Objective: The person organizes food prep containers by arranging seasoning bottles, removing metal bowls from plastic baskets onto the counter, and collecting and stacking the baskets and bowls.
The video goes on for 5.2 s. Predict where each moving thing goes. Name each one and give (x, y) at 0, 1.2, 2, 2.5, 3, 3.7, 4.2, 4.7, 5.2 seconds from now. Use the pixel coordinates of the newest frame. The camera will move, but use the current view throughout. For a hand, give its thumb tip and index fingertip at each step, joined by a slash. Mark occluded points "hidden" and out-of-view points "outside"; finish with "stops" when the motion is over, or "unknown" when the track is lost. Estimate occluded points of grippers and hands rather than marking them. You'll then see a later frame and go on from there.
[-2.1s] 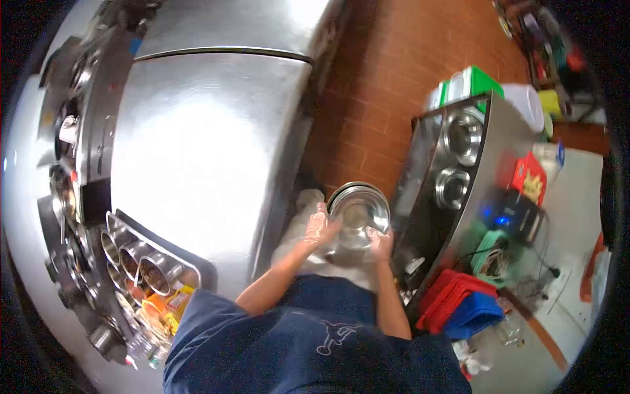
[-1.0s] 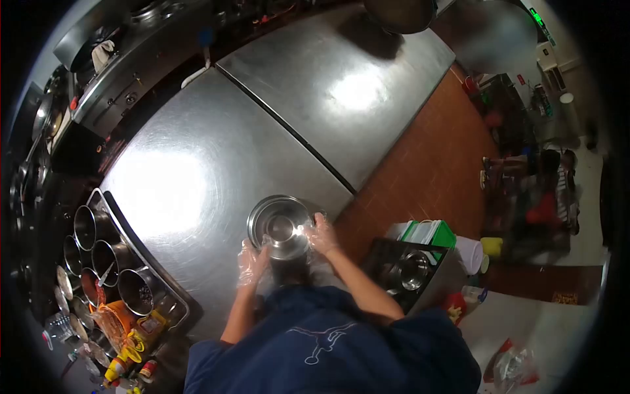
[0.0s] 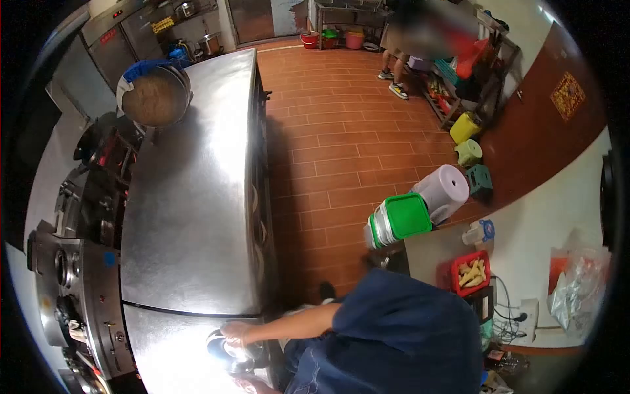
steel bowl: hidden hidden (163, 294) (169, 280) stops
left hand: (243, 352)/(238, 353) (197, 304)/(196, 307) (166, 305)/(168, 304) (176, 310)/(177, 313) (229, 374)/(234, 382) outside unknown
right hand: (227, 342)/(229, 338) (201, 236)/(205, 244) (221, 311)/(223, 307) (230, 339)/(228, 332) (226, 332)/(214, 324) (222, 338)/(221, 329) (228, 342)/(226, 333) (220, 338)/(220, 329) (216, 338)/(217, 329)

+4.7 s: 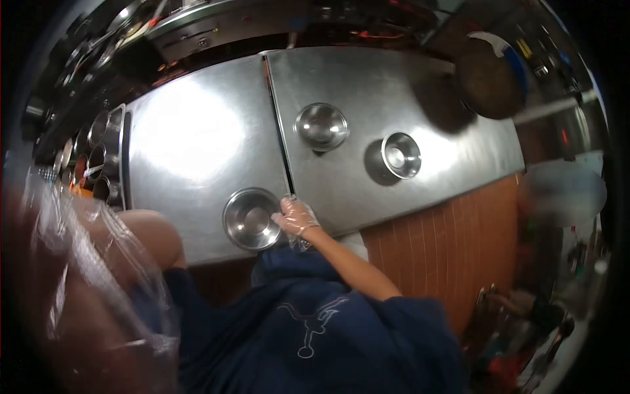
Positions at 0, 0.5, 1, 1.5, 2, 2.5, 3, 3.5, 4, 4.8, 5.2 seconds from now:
stack of steel bowls: (254, 219) (254, 219) (261, 229) (256, 218) (255, 219) (254, 222) (249, 220) (244, 231) (237, 223) (229, 220) (229, 220)
steel bowl: hidden hidden hidden (332, 176) (351, 169) stops
steel bowl: hidden hidden hidden hidden hidden (210, 186) (174, 188) stops
steel bowl: hidden hidden hidden hidden hidden hidden hidden (245, 193) (252, 133) stops
steel bowl: hidden hidden hidden hidden hidden hidden hidden hidden hidden (231, 220) (187, 144)
left hand: (287, 359)/(214, 263) (328, 334)/(310, 255) (256, 185)/(252, 164) (230, 222)/(224, 221) (226, 223)/(221, 225) (194, 203)/(197, 209) (179, 203)/(181, 201) (204, 216)/(213, 220) (226, 223)/(221, 223) (211, 219)/(206, 222) (179, 158)/(182, 159)
right hand: (277, 216)/(286, 211) (274, 210)/(284, 207) (273, 207)/(280, 202) (354, 189)/(354, 187) (357, 191)/(352, 192) (275, 218)/(286, 213) (274, 210)/(283, 210) (270, 187)/(278, 186) (265, 145)/(265, 145) (271, 206)/(280, 199) (273, 206)/(279, 199)

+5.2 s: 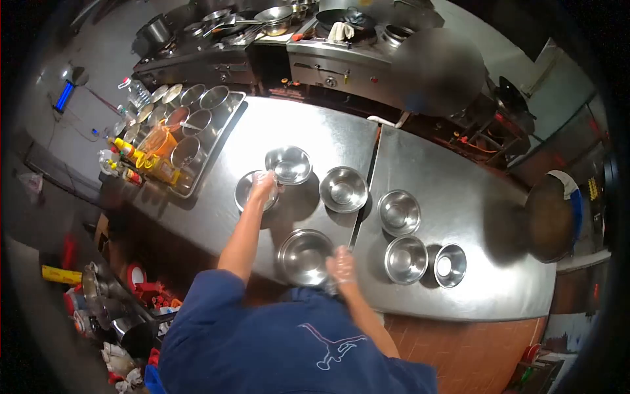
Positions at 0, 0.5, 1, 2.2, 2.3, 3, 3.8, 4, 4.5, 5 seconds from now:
steel bowl: hidden hidden (381, 227) (444, 207) stops
left hand: (276, 171)/(277, 174) (289, 177)/(291, 181) (293, 245)/(289, 237) (234, 247)/(233, 251) (232, 249)/(231, 253) (247, 251)/(251, 257) (289, 263)/(282, 270) (290, 254)/(287, 263) (291, 250)/(288, 261) (282, 265)/(285, 267)
right hand: (330, 256)/(338, 254) (332, 264)/(339, 265) (401, 242)/(400, 244) (339, 258)/(349, 250) (329, 260)/(338, 252) (338, 263)/(345, 263) (415, 188)/(419, 193) (415, 187)/(420, 193) (422, 181)/(418, 184) (416, 184)/(414, 188)

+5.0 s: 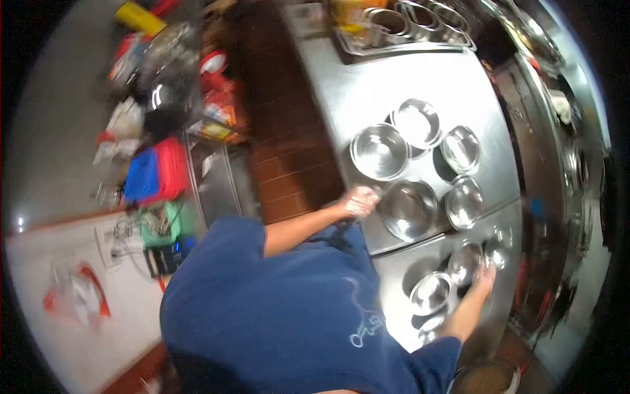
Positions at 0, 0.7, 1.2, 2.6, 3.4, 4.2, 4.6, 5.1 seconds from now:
blue plastic basket: (143, 176) (143, 176) (143, 176) (159, 176) (364, 300) (425, 302) (428, 314) (430, 324)
stack of red plastic baskets: (169, 170) (169, 170) (169, 170) (176, 171) (363, 331) (434, 325) (454, 363) (454, 363)
left hand: (373, 194)/(373, 199) (288, 219)/(289, 225) (176, 218)/(179, 214) (139, 176)/(147, 173) (379, 251)/(381, 244) (456, 274)/(456, 271) (443, 292)/(448, 289) (444, 296)/(447, 292)
right hand: (489, 260)/(484, 260) (466, 265)/(464, 255) (227, 206)/(230, 205) (195, 188)/(200, 180) (346, 336)/(355, 330) (386, 321)/(388, 317) (417, 333)/(420, 333) (422, 342)/(428, 339)

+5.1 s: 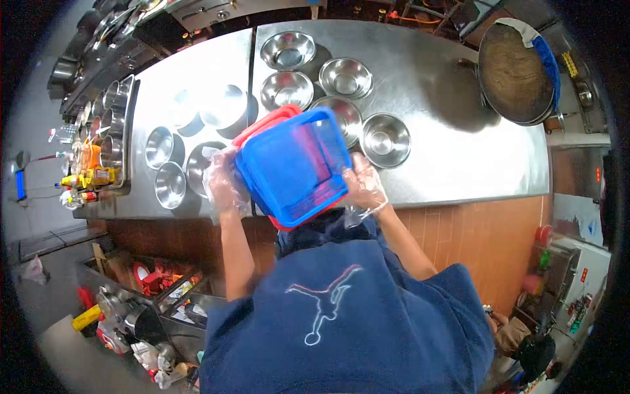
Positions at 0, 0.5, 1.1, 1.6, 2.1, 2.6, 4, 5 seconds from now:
blue plastic basket: (297, 165) (424, 101) stops
blue plastic basket: hidden (283, 165) (301, 164) (372, 156) (400, 51) (388, 53) stops
blue plastic basket: hidden hidden hidden hidden (334, 141) (274, 109) (232, 63) (232, 63)
stack of red plastic baskets: (275, 126) (275, 126) (275, 126) (275, 126) (275, 126) (275, 126) (279, 164) (303, 163)
small red plastic basket: hidden hidden hidden hidden hidden (306, 163) (282, 165) (453, 155)
left hand: (233, 157)/(235, 152) (279, 160)/(256, 155) (282, 160)/(272, 160) (347, 154)/(348, 154) (306, 168)/(299, 156) (259, 144)/(253, 138) (245, 171)/(243, 179) (266, 159)/(269, 163)
right hand: (346, 171)/(348, 161) (435, 123)/(434, 126) (413, 139)/(409, 130) (417, 136)/(406, 124) (420, 57)/(425, 63) (409, 56)/(411, 62) (319, 169)/(326, 163) (456, 178)/(455, 182)

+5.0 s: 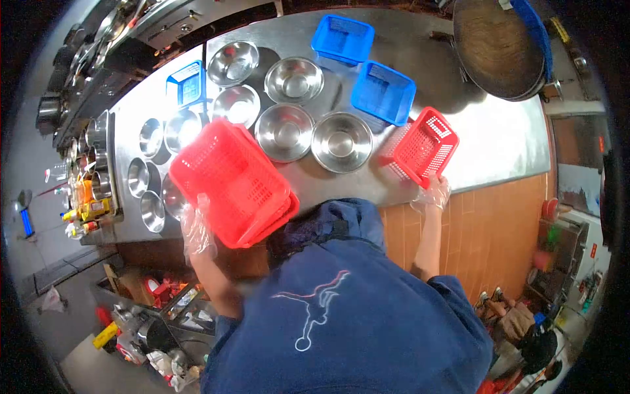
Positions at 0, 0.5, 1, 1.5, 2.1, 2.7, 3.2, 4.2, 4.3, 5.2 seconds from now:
stack of red plastic baskets: (248, 199) (248, 199) (248, 199) (228, 194) (226, 196) (246, 195) (236, 189) (194, 203) (212, 195) (237, 183)
red plastic basket: (229, 181) (302, 103) (303, 98) stops
red plastic basket: hidden hidden hidden (233, 190) (228, 192) (185, 190) (134, 200) stops
red plastic basket: hidden hidden hidden hidden hidden hidden (243, 183) (126, 151) (104, 146) (106, 154)
left hand: (202, 197)/(210, 196) (279, 113)/(284, 113) (226, 162)/(219, 176) (211, 203)/(206, 212) (208, 201)/(205, 209) (169, 216)/(168, 213) (125, 213)/(128, 206) (121, 183)/(126, 185) (109, 174)/(112, 176) (101, 166)/(102, 168)
right hand: (432, 171)/(433, 176) (441, 147)/(445, 148) (294, 187)/(302, 175) (274, 189)/(279, 184) (276, 190)/(278, 186) (279, 190)/(282, 185) (265, 194)/(275, 190) (203, 183)/(209, 172) (229, 186)/(236, 175) (274, 193)/(287, 180)

